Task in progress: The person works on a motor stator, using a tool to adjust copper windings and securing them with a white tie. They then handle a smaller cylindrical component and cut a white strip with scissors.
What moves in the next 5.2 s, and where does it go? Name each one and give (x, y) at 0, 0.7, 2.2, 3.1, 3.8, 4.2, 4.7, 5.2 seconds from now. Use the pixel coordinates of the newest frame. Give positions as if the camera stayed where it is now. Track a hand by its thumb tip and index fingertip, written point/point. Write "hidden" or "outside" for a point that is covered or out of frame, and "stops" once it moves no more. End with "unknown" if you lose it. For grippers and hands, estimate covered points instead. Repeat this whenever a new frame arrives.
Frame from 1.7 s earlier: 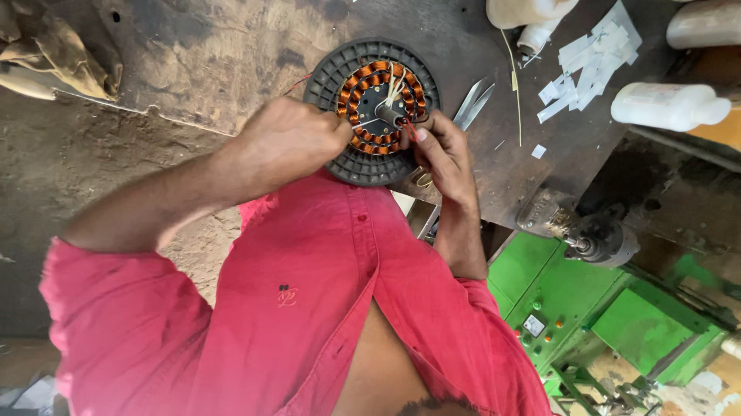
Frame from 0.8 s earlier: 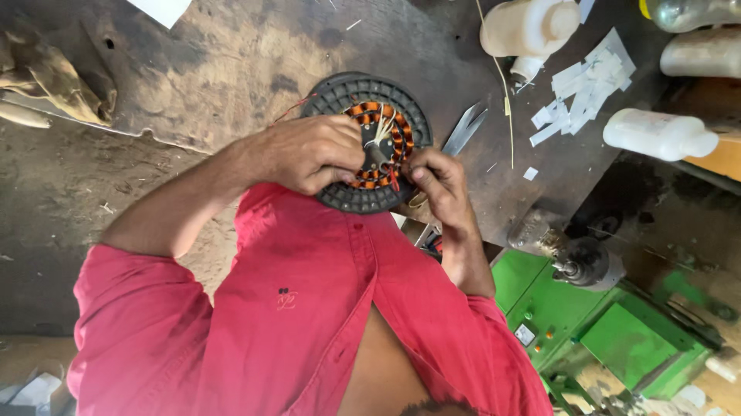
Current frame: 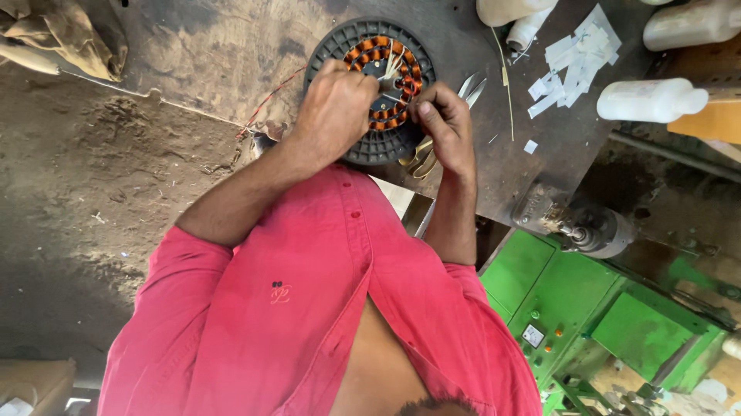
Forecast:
brass-handled scissors: (455, 116) (455, 116) (455, 116) (455, 116) (455, 116) (455, 116) (447, 132) (448, 162)
white tie string: (394, 99) (384, 104) (381, 116) (370, 114) (383, 107) (375, 115) (370, 145) (378, 138)
left hand: (363, 95)/(368, 96) (376, 115)/(376, 114) (375, 120)/(376, 114) (353, 104)/(357, 106) (371, 130)/(365, 126) (353, 131)/(343, 113) (389, 108)/(376, 63) (376, 100)/(371, 96)
right hand: (421, 102)/(420, 113) (365, 156)/(364, 148) (378, 135)/(391, 133) (381, 131)/(389, 136) (399, 130)/(395, 140) (401, 161)/(397, 163) (411, 161)/(426, 151) (448, 194)/(437, 205)

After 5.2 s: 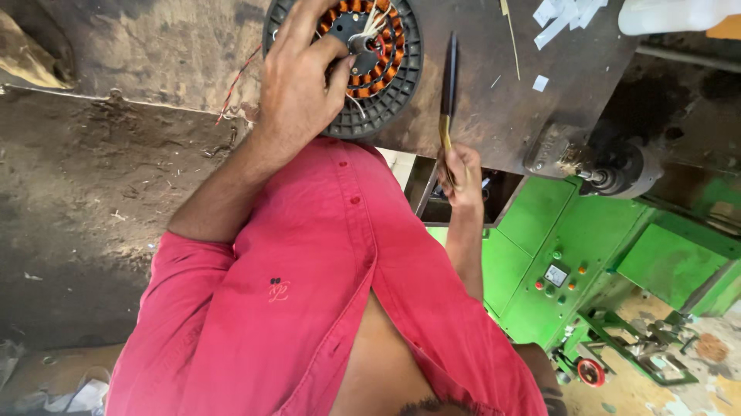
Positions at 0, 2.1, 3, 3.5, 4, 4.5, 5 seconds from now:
large copper-wound stator with lead wires: (359, 46) (359, 51) (373, 55) (370, 49) (364, 26) (361, 20) (357, 54)
brass-handled scissors: (446, 116) (455, 91) (431, 112) stops
white tie string: (357, 106) hidden (243, 9) stops
right hand: (449, 153)/(439, 165) (437, 112)/(442, 125) (390, 46)/(407, 10) (397, 34)/(406, 13) (392, 22)/outside (384, 13)/outside (348, 58)/(347, 27)

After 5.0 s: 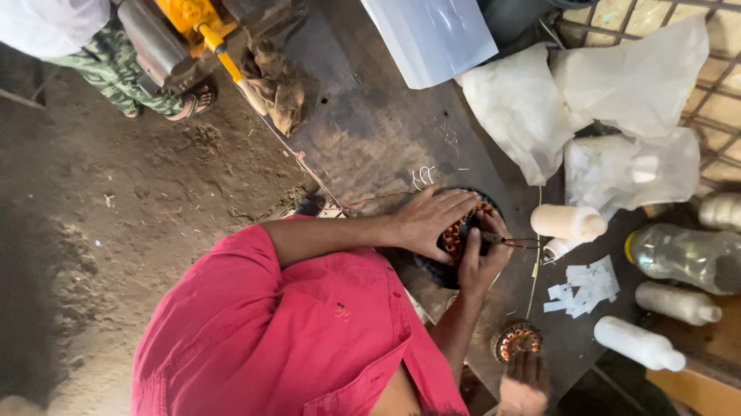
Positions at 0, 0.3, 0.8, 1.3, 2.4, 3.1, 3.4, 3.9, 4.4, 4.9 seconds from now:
large copper-wound stator with lead wires: (472, 229) (458, 199) (457, 189) (536, 330) (520, 247) (485, 220) (419, 140) (374, 22) stops
black plastic spool of red wire: (460, 237) (460, 237) (490, 210) (471, 173) (558, 208) (474, 216) (397, 144) (335, 51) stops
small copper-wound stator with shaft: (518, 343) (518, 343) (518, 343) (518, 343) (518, 343) (518, 343) (518, 343) (518, 343) (544, 245) (503, 203)
left hand: (453, 260)/(476, 194) (452, 236)/(456, 167) (473, 236)/(465, 176) (453, 196)/(447, 145) (462, 225)/(488, 169) (491, 191)/(490, 149) (446, 94)/(437, 69) (414, 76)/(401, 48) (452, 183)/(459, 170) (455, 219)/(480, 194)
right hand: (475, 227)/(485, 213) (467, 201)/(474, 191) (502, 212)/(515, 204) (562, 355)/(569, 353) (569, 263)/(580, 258) (522, 242)/(530, 223) (460, 163)/(490, 147) (504, 218)/(527, 216) (528, 262)/(538, 266) (474, 221)/(473, 225)

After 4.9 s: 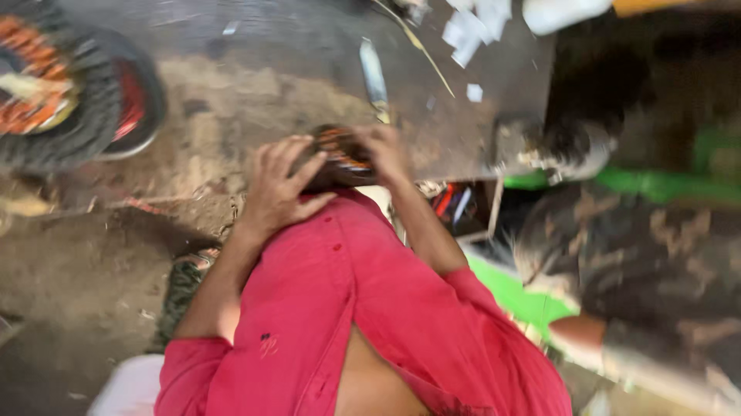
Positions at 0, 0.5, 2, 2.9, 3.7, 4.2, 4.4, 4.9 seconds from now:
small copper-wound stator with shaft: (342, 154) (341, 151) (298, 130) (297, 129) (301, 133) (332, 158) (329, 143) (309, 126)
small white insulation strip: (475, 92) (475, 92) (316, 128) (323, 123) hidden hidden hidden (324, 117)
left hand: (329, 194)/(320, 154) (316, 156)/(302, 134) (310, 132)/(296, 119) (311, 131)/(297, 120) (316, 129)/(286, 107) (342, 160)/(329, 133) (338, 150)/(317, 117) (319, 125)/(292, 91)
right hand: (362, 131)/(367, 131) (319, 118)/(314, 120) (314, 132)/(316, 131) (310, 133)/(316, 117) (322, 112)/(323, 86) (351, 152)/(348, 136) (350, 137)/(346, 122) (323, 119)/(326, 115)

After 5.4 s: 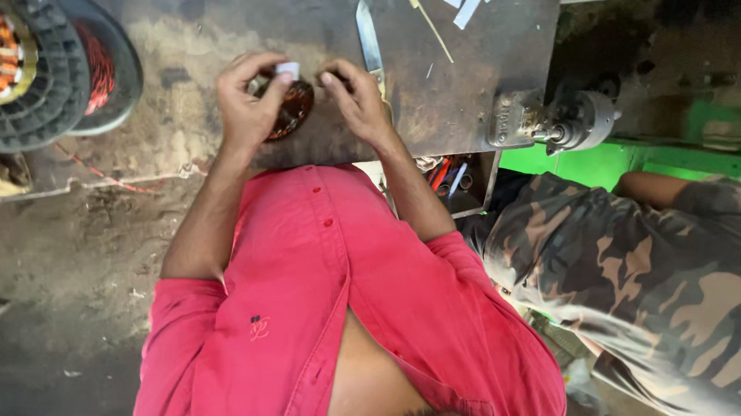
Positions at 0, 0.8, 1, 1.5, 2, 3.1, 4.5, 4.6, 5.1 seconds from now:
brass-handled scissors: (376, 72) (350, 114) (311, 115) (303, 111) (310, 114) (307, 107) (372, 70) stops
small white insulation strip: (287, 70) (252, 65) (252, 64) (249, 70) (253, 70) (254, 71) (272, 66) (268, 63) (282, 68)
left hand: (287, 78)/(284, 59) (254, 70)/(242, 53) (256, 71)/(244, 55) (254, 74)/(244, 60) (259, 76)/(250, 61) (258, 73)/(250, 65) (271, 72)/(268, 55) (269, 71)/(267, 53) (279, 77)/(277, 62)
right hand: (326, 81)/(324, 76) (358, 144)/(360, 141) (325, 162)/(346, 149) (316, 163)/(337, 147) (319, 160)/(341, 148) (317, 158)/(345, 141) (280, 320)/(271, 305) (257, 340)/(252, 322) (273, 310)/(259, 289)

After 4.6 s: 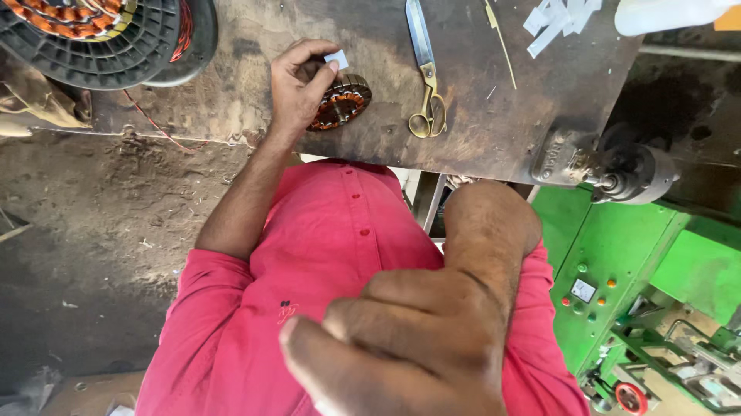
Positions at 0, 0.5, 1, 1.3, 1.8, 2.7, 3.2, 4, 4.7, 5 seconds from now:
small copper-wound stator with shaft: (339, 103) (339, 103) (339, 103) (347, 110) (341, 104) (343, 117) (353, 143) (352, 118) (339, 96) (314, 71)
small white insulation strip: (336, 60) (347, 67) (348, 65) (372, 65) (351, 99) hidden hidden hidden (358, 96) (428, 87)
left hand: (335, 67)/(337, 51) (341, 75)/(344, 60) (342, 72)/(338, 58) (348, 92)/(343, 57) (345, 110)/(336, 85) (345, 110)/(337, 99) (358, 143)/(346, 118) (355, 130)/(338, 74) (348, 97)/(341, 48) (305, 80)/(317, 27)
right hand: (296, 338)/(297, 321) (304, 307)/(297, 284) (352, 70)/(352, 48) (377, 70)/(380, 57) (353, 107)/(355, 103) (373, 110)/(374, 90) (369, 137)/(367, 121) (372, 111)/(370, 96) (369, 96)/(373, 94) (436, 91)/(435, 81)

